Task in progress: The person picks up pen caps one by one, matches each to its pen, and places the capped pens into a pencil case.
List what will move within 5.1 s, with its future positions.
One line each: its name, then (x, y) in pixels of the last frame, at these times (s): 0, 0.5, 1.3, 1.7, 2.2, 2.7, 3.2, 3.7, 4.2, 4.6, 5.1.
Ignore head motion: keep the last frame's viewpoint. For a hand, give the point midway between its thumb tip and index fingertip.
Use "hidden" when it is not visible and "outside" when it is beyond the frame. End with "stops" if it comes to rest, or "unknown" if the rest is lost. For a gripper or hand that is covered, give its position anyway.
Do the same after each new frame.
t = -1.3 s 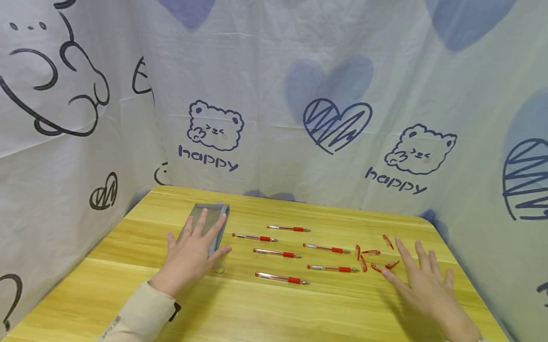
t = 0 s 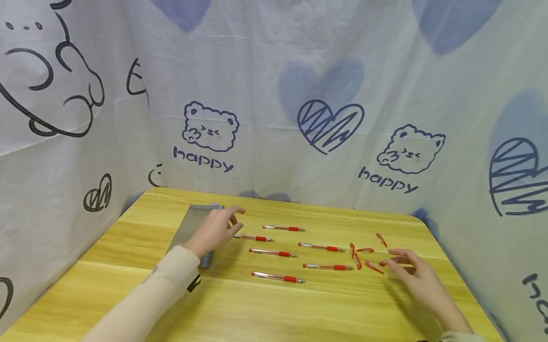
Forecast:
left hand: (244, 217) (250, 212) (266, 213) (272, 216) (279, 221) (281, 223) (279, 224) (279, 222) (279, 222) (278, 223) (274, 227)
right hand: (379, 251) (384, 250) (379, 251) (382, 252) (388, 251) (391, 251) (392, 250) (391, 246) (388, 236) (385, 231) (380, 225)

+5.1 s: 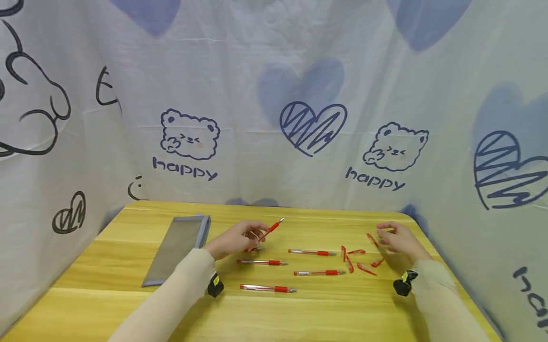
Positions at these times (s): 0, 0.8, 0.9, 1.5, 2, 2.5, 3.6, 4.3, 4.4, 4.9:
red gel pen: (265, 235) (250, 245) (248, 245) (237, 248) (234, 248) (235, 249) (243, 253) (249, 259) (251, 259) (257, 268)
red pen cap: (372, 239) (372, 239) (372, 239) (370, 241) (369, 241) (372, 240) (351, 227) (326, 234) (323, 236) (312, 240)
left hand: (262, 234) (248, 243) (246, 244) (236, 247) (234, 246) (234, 247) (241, 250) (249, 256) (250, 258) (255, 265)
right hand: (370, 226) (365, 227) (364, 228) (360, 233) (360, 236) (363, 231) (347, 217) (325, 224) (323, 225) (313, 230)

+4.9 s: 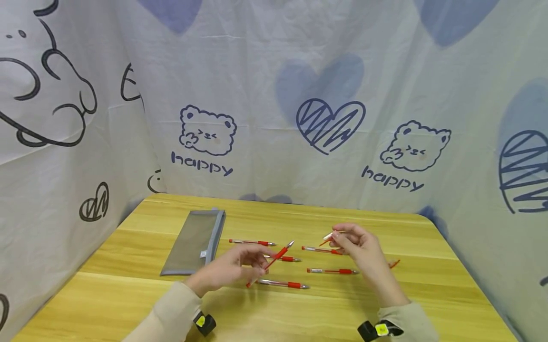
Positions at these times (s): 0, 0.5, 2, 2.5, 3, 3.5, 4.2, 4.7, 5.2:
red gel pen: (271, 263) (277, 270) (284, 281) (286, 285) (286, 288) (288, 288) (283, 276) (278, 259) (267, 239)
red pen cap: (328, 237) (315, 245) (302, 256) (300, 257) (299, 259) (299, 262) (298, 248) (290, 234) (277, 217)
left hand: (270, 261) (275, 267) (284, 276) (287, 279) (290, 279) (290, 280) (286, 268) (281, 252) (269, 233)
right hand: (328, 228) (317, 234) (300, 245) (299, 245) (299, 248) (300, 250) (298, 241) (307, 241) (319, 242)

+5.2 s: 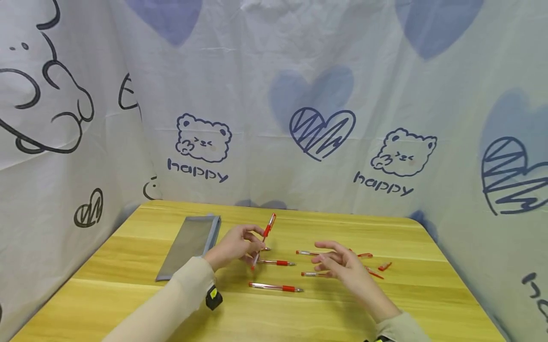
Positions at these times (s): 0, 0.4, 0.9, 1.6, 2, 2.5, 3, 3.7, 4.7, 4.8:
red gel pen: (262, 243) (253, 228) (242, 221) (245, 224) (247, 224) (252, 232) stops
red gel pen: (266, 249) (266, 249) (266, 249) (266, 249) (266, 249) (266, 249) (266, 249) (266, 249) (266, 249) (254, 242)
red pen cap: (271, 221) (261, 211) (252, 206) (259, 213) (262, 214) (269, 228) stops
left hand: (264, 238) (255, 225) (245, 220) (248, 224) (249, 224) (249, 222) (252, 223) (252, 232) (249, 241) (249, 242)
right hand: (313, 245) (324, 248) (337, 251) (350, 254) (354, 254) (356, 252) (355, 249) (364, 241) (377, 239) (379, 239)

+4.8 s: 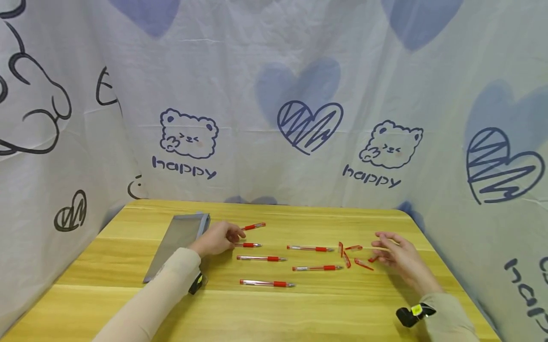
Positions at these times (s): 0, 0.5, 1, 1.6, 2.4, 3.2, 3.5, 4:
right hand: (368, 232) (374, 233) (374, 235) (364, 245) (349, 256) stops

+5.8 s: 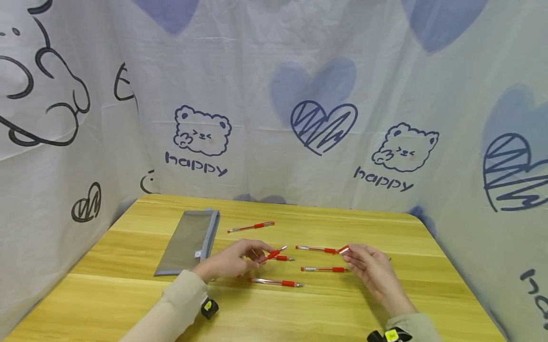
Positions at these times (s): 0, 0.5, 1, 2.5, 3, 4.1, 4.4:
red gel pen: (263, 261) (268, 263) (276, 271) stops
red pen cap: (341, 251) (333, 251) (326, 254) (305, 262) (303, 263) stops
left hand: (266, 255) (271, 258) (278, 266) (281, 267) stops
right hand: (342, 241) (335, 242) (327, 244) (309, 253) (306, 252) (303, 255) (303, 256)

